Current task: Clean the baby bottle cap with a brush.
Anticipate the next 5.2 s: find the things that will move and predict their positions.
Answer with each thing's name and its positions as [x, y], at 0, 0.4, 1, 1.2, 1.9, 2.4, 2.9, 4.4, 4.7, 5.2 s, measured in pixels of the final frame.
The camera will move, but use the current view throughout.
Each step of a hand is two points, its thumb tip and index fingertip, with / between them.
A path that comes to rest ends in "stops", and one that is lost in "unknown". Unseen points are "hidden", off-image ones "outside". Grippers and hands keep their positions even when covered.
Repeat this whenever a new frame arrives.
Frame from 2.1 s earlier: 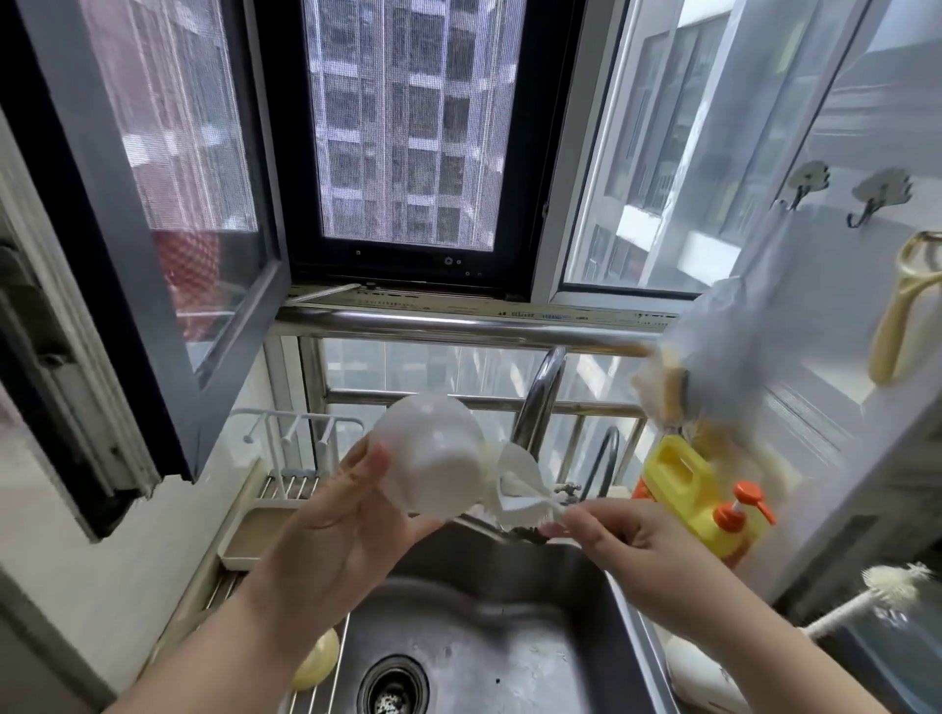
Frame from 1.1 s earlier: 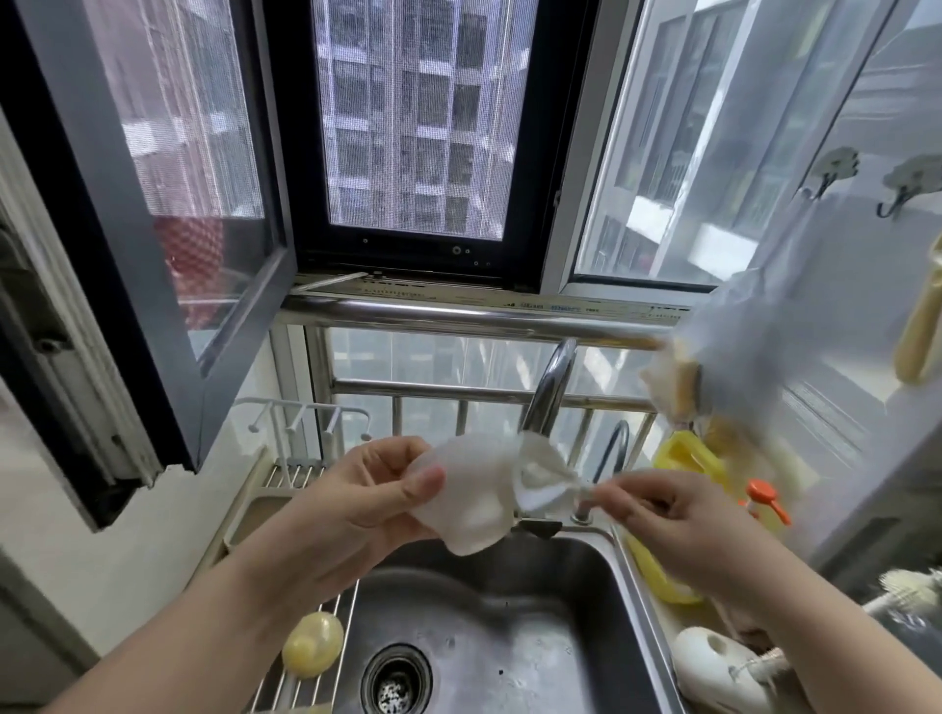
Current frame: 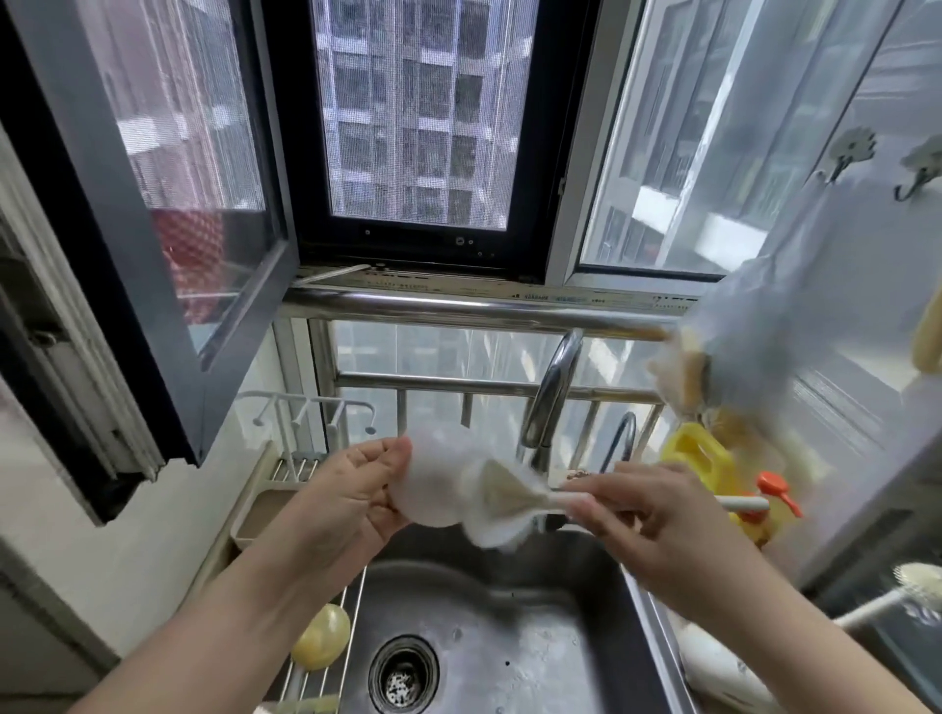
white baby bottle cap: [433, 477] [458, 483] [453, 517] [445, 526] [424, 527] [417, 513] [406, 480] [439, 513] [439, 523] [419, 499]
white long-handled bottle brush: [553, 502] [589, 480] [532, 490] [522, 514] [508, 510] [498, 489] [476, 540] [490, 547] [497, 507] [484, 525]
left hand: [410, 440]/[438, 444] [445, 478]/[435, 499] [466, 604]/[449, 480] [466, 593]/[463, 486] [458, 592]/[461, 476] [445, 571]/[453, 465] [441, 550]/[444, 442] [450, 490]/[462, 487] [452, 518]/[459, 479] [434, 504]/[441, 447]
right hand: [567, 498]/[544, 492] [597, 485]/[586, 516] [490, 508]/[498, 568] [475, 530]/[487, 598] [510, 486]/[538, 497] [501, 480]/[533, 504] [474, 521]/[501, 578] [491, 531]/[515, 584] [519, 512]/[556, 535] [488, 510]/[509, 545]

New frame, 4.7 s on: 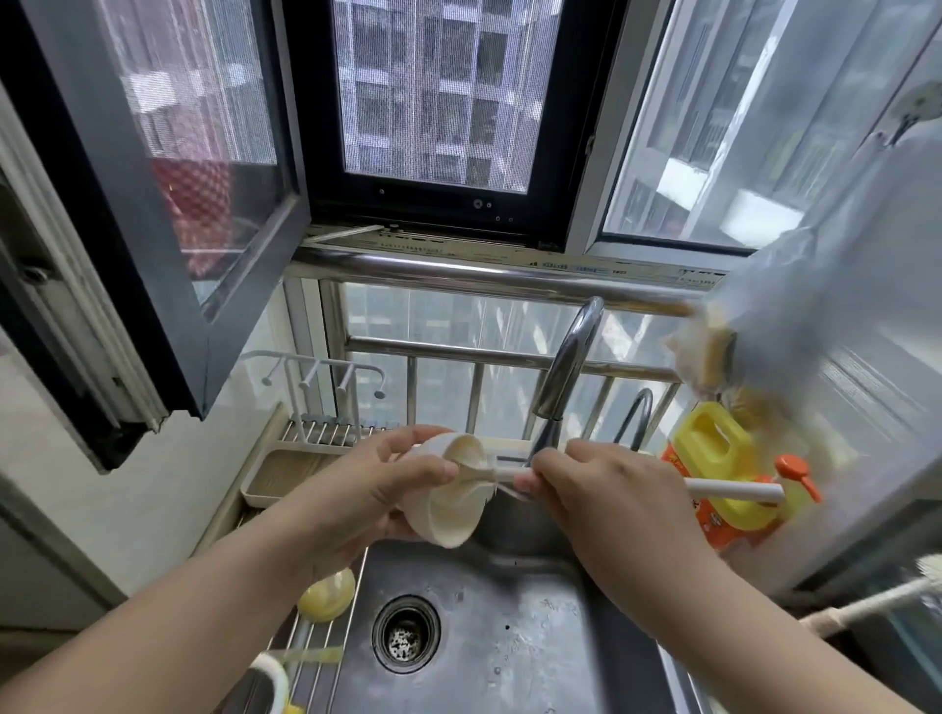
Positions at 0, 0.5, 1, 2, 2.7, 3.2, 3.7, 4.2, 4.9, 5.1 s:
white baby bottle cap: [446, 489] [426, 463] [421, 437] [435, 436] [431, 431] [427, 423] [432, 445] [458, 492] [453, 462] [441, 492]
white long-handled bottle brush: [506, 476] [492, 493] [467, 514] [485, 492] [470, 506] [477, 480] [484, 503] [525, 475] [524, 462] [470, 580]
left hand: [459, 484]/[467, 445] [441, 469]/[451, 412] [442, 459]/[442, 388] [461, 485]/[452, 399] [458, 446]/[448, 393] [467, 440]/[446, 383] [461, 495]/[442, 367] [486, 487]/[476, 455] [463, 467]/[461, 414] [440, 447]/[460, 442]
right hand: [528, 482]/[566, 507] [497, 478]/[517, 515] [474, 495]/[489, 566] [486, 478]/[505, 548] [473, 488]/[490, 561] [486, 474]/[502, 524] [489, 486]/[493, 555] [543, 503]/[580, 511] [536, 469]/[574, 506] [477, 545]/[510, 616]

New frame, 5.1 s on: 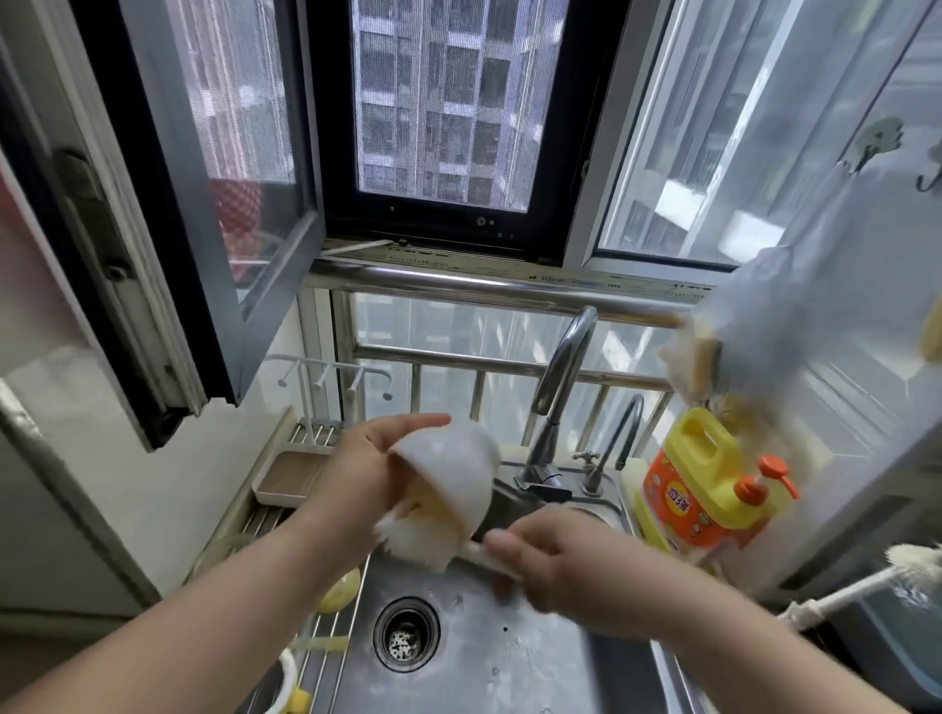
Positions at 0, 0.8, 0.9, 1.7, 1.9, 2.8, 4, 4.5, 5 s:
white baby bottle cap: [447, 474] [424, 451] [426, 452] [449, 450] [441, 444] [429, 464] [455, 491] [426, 464] [396, 455]
white long-handled bottle brush: [473, 552] [515, 482] [516, 479] [483, 491] [470, 507] [471, 498] [514, 462] [490, 474] [445, 508]
left hand: [447, 434]/[464, 430] [406, 479]/[421, 429] [418, 485]/[432, 440] [475, 475]/[466, 421] [468, 480]/[462, 416] [448, 462]/[457, 432] [471, 470]/[478, 467] [444, 467]/[448, 432] [422, 459]/[413, 425]
right hand: [479, 521]/[508, 585] [528, 470]/[539, 515] [524, 467]/[539, 510] [487, 477]/[502, 527] [474, 493]/[483, 552] [478, 494]/[499, 534] [530, 456]/[567, 488] [500, 462]/[530, 494] [453, 499]/[462, 556]

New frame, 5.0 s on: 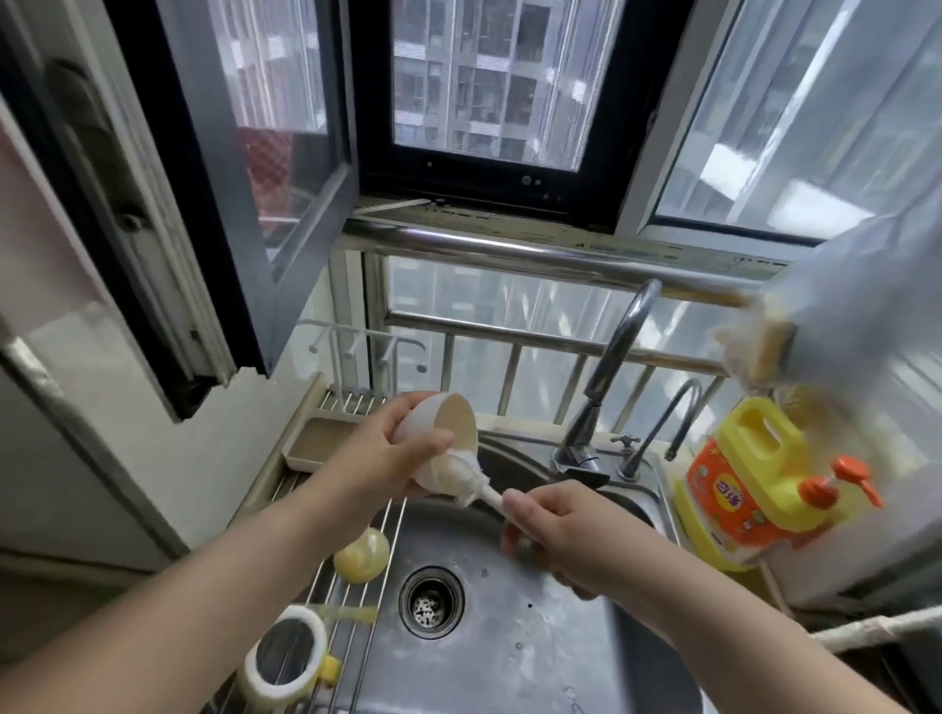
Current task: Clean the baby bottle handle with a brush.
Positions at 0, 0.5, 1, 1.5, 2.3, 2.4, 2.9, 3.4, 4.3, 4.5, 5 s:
white baby bottle cap: [439, 437] [335, 475] [354, 475] [352, 487] [340, 481] stops
white long-handled bottle brush: [490, 496] [435, 480] [437, 479] [437, 496] [415, 525] [405, 540] [380, 602] [411, 571] [632, 468] [631, 462] [615, 444]
yellow and white bottle handle ring: [283, 655] [283, 655] [283, 655] [283, 655] [283, 655] [283, 655] [288, 648] [308, 665] [546, 471] [549, 468] [546, 457]
left hand: [468, 444]/[457, 404] [325, 459]/[341, 464] [344, 472]/[352, 450] [344, 486]/[348, 463] [324, 516]/[326, 473] [295, 570]/[295, 530] [270, 634]/[253, 609] [303, 647]/[265, 651] [556, 517]/[536, 506] [562, 494]/[550, 489] [546, 482]/[552, 476]
right hand: [498, 487]/[508, 550] [443, 475]/[453, 523] [444, 473]/[449, 515] [446, 493]/[452, 533] [424, 520]/[439, 561] [416, 534]/[432, 577] [392, 597]/[412, 635] [423, 572]/[443, 612] [639, 472]/[640, 511] [640, 469]/[635, 507] [621, 449]/[613, 475]

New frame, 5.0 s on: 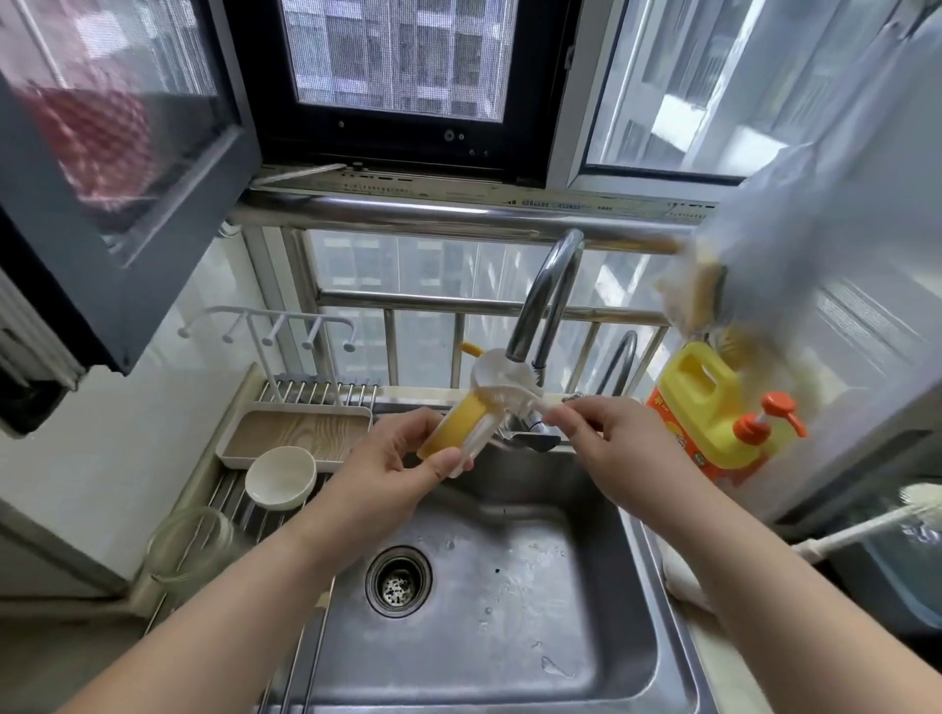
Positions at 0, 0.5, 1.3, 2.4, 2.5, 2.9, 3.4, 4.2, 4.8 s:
white long-handled bottle brush: [539, 405] [535, 419] [490, 411] [473, 439] [482, 441] [481, 437] [482, 438] [466, 447] [479, 444]
yellow and white bottle handle ring: [465, 427] [433, 433] [409, 480] [392, 459] [399, 452] [398, 448] [394, 437] [419, 490] [408, 477]
left hand: [466, 453]/[472, 447] [411, 436]/[419, 450] [416, 454]/[413, 479] [377, 455]/[392, 466] [377, 454]/[394, 462] [384, 443]/[403, 446] [390, 429]/[404, 435] [352, 478]/[349, 406] [414, 506]/[383, 498]
right hand: [543, 410]/[539, 437] [547, 428]/[532, 450] [498, 422]/[487, 444] [484, 445]/[472, 469] [493, 446]/[481, 473] [493, 439]/[480, 470] [490, 441]/[478, 473] [425, 493]/[429, 476] [478, 447]/[467, 479]

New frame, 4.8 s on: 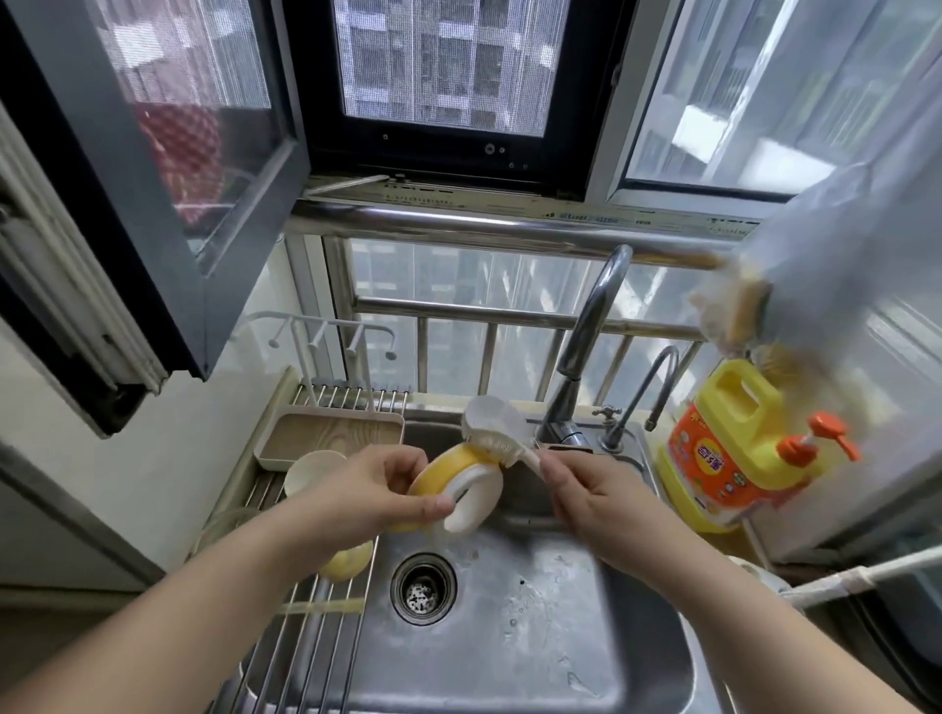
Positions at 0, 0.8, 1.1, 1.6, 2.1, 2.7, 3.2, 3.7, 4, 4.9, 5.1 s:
white long-handled bottle brush: [530, 458] [516, 438] [520, 429] [519, 456] [516, 489] [493, 488] [528, 451] [499, 495] [514, 501] [534, 455] [547, 459]
yellow and white bottle handle ring: [458, 487] [434, 474] [435, 460] [424, 426] [419, 433] [419, 408] [444, 463] [433, 453] [435, 464] [445, 507] [455, 508]
left hand: [466, 517]/[431, 508] [426, 508]/[405, 508] [428, 501]/[403, 499] [407, 419]/[425, 431] [380, 409]/[405, 428] [373, 383]/[403, 404] [427, 431]/[440, 446] [410, 425]/[430, 427] [425, 443]/[440, 440] [376, 482]/[411, 508] [394, 480]/[428, 507]
right hand: [528, 460]/[518, 492] [525, 439]/[510, 468] [524, 433]/[505, 458] [531, 462]/[513, 490] [521, 498]/[499, 505] [497, 488]/[469, 503] [531, 456]/[526, 471] [507, 500]/[513, 521] [516, 505]/[514, 521] [496, 472]/[493, 487] [507, 473]/[500, 483]

